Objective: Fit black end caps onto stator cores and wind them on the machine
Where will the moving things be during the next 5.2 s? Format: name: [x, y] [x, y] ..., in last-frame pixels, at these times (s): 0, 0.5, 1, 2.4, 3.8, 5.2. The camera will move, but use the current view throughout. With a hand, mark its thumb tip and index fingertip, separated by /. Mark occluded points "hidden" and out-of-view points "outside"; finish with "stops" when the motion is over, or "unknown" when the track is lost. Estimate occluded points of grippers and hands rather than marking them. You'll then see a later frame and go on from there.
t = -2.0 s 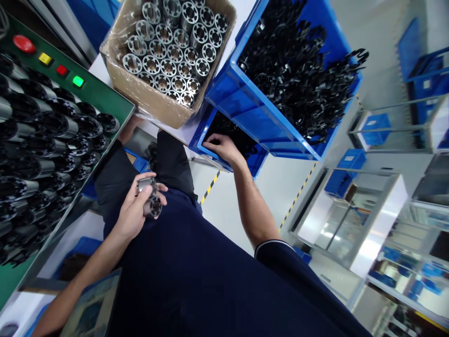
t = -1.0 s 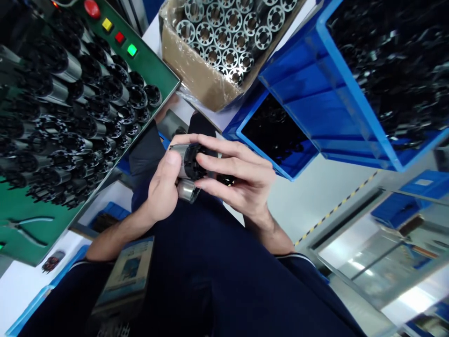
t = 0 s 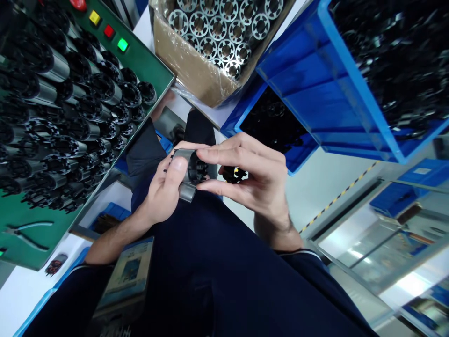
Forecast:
pair of steel stator cores: [185, 173] [188, 177] [185, 169] [177, 174] [171, 157] [136, 144]
black plastic end cap: [197, 168] [196, 168] [196, 160] [183, 159] [176, 143] [126, 147]
black plastic end cap: [234, 173] [232, 171] [231, 174] [214, 175] [180, 177] hidden
left hand: [185, 150]/[205, 153] [178, 142]/[201, 158] [182, 144]/[201, 144] [167, 139]/[191, 144] [158, 115]/[183, 135] [161, 153]/[140, 128]
right hand: [197, 187]/[194, 159] [201, 185]/[192, 157] [199, 178]/[191, 154] [183, 176]/[176, 167] [185, 192]/[181, 168] [195, 155]/[182, 107]

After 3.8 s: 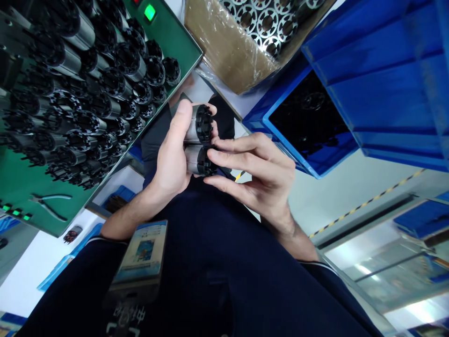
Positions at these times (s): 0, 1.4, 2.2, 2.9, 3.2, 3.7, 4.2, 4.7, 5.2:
pair of steel stator cores: [196, 140] [161, 121] [92, 66] hidden hidden hidden hidden hidden hidden
pair of steel stator cores: hidden hidden hidden hidden hidden hidden [228, 108] [182, 145] [208, 150]
black plastic end cap: [204, 124] [150, 124] [92, 64] hidden hidden hidden hidden hidden hidden
black plastic end cap: hidden hidden hidden hidden hidden hidden outside hidden [235, 134]
left hand: [189, 88]/[212, 116] [189, 133]/[166, 103] [120, 67]/[85, 43] [144, 47]/outside outside unknown
right hand: [207, 180]/[214, 151] [227, 138]/[220, 78] [192, 181]/[181, 170] [195, 181]/[186, 167] [210, 176]/[201, 157] outside outside unknown

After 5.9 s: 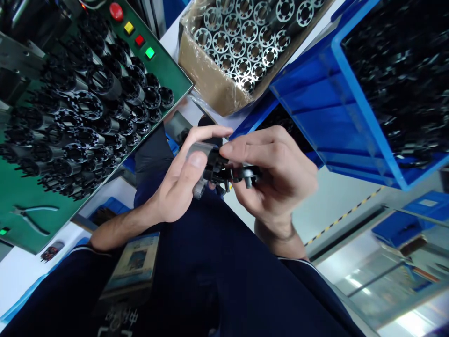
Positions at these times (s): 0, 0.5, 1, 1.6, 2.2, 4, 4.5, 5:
pair of steel stator cores: [200, 168] [188, 162] [187, 170] [186, 149] [186, 149] [187, 173] [180, 168] [189, 165]
black plastic end cap: [216, 165] [203, 166] [201, 170] [192, 133] [192, 133] hidden hidden hidden
black plastic end cap: [246, 174] [231, 180] [229, 180] [201, 171] [199, 167] hidden hidden hidden
left hand: [196, 154]/[231, 136] [208, 188]/[219, 138] [201, 174]/[213, 162] [151, 107]/[198, 124] [139, 107]/[199, 126] [184, 155]/[195, 160] [175, 150]/[190, 156] [191, 144]/[197, 151]
right hand: [227, 165]/[215, 159] [211, 174]/[204, 160] [220, 181]/[225, 173] [200, 184]/[198, 159] [198, 187]/[201, 162] [261, 144]/[259, 140] [261, 152]/[263, 148] [282, 146]/[289, 137]

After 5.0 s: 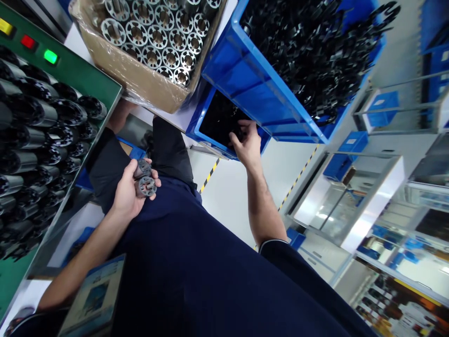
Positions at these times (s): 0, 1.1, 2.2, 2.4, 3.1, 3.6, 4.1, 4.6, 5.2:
pair of steel stator cores: [145, 179] hidden [118, 180] [123, 180] [108, 188] [110, 179] [121, 170] [32, 169] outside
black plastic end cap: [239, 137] [135, 189] [115, 162] [119, 162] [115, 174] [108, 162] [118, 152] [24, 159] outside
black plastic end cap: hidden [175, 199] [167, 176] [154, 187] [144, 198] [126, 196] [123, 185] hidden hidden
right hand: [231, 133]/[236, 123] [145, 211]/[125, 184] [173, 186]/[143, 171] [156, 204]/[142, 170] [146, 210]/[139, 193] [142, 214]/[119, 190] [140, 208]/[111, 201] [96, 223]/[43, 164] [154, 193]/[144, 186]

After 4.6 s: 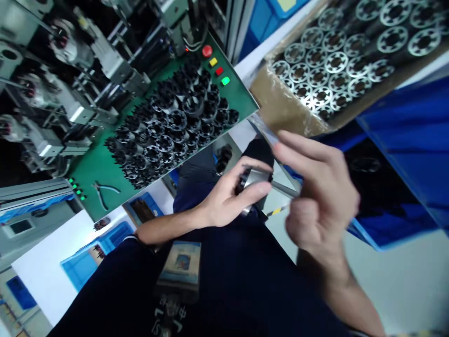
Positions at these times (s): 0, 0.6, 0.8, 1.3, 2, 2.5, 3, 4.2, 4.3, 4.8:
pair of steel stator cores: [197, 139] [149, 114] [151, 112] [152, 114] hidden hidden hidden hidden hidden hidden
pair of steel stator cores: hidden hidden hidden hidden hidden hidden hidden [238, 177] [240, 181] [265, 182]
black plastic end cap: [199, 132] [146, 113] [149, 112] [150, 113] hidden hidden hidden hidden hidden hidden
right hand: [295, 201]/[274, 145] [257, 198]/[250, 187] [246, 201]/[238, 192] [245, 202]/[237, 190] outside outside outside unknown

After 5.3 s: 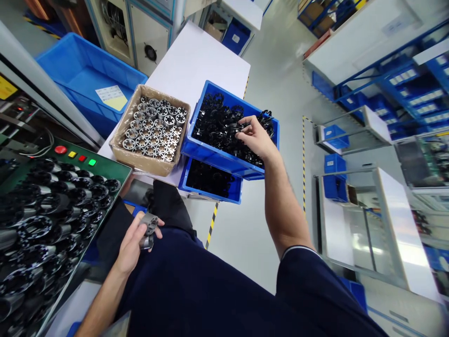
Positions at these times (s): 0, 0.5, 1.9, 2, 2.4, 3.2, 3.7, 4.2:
pair of steel stator cores: [147, 231] [143, 229] [144, 241] [144, 241] [140, 245] [127, 239] [134, 234] [133, 234]
black plastic end cap: [237, 129] [209, 160] [154, 236] [154, 236] [143, 231] [137, 238] [132, 223] [137, 223]
black plastic end cap: hidden [217, 158] [167, 238] [167, 238] [167, 229] [164, 237] [147, 241] [145, 245]
black plastic end cap: hidden hidden hidden hidden hidden [179, 231] [172, 241] [168, 243]
left hand: [148, 220]/[155, 224] [152, 226]/[150, 207] [145, 241]/[161, 217] [146, 241]/[161, 217] [135, 233]/[152, 220] [163, 254]/[145, 230] [104, 218]/[138, 212] [113, 220]/[144, 213]
right hand: [234, 135]/[238, 126] [219, 152]/[208, 148] [158, 247]/[146, 237] [158, 247]/[146, 238] [156, 256]/[154, 221] [163, 248]/[164, 240] [150, 262]/[150, 241] [149, 262]/[146, 239]

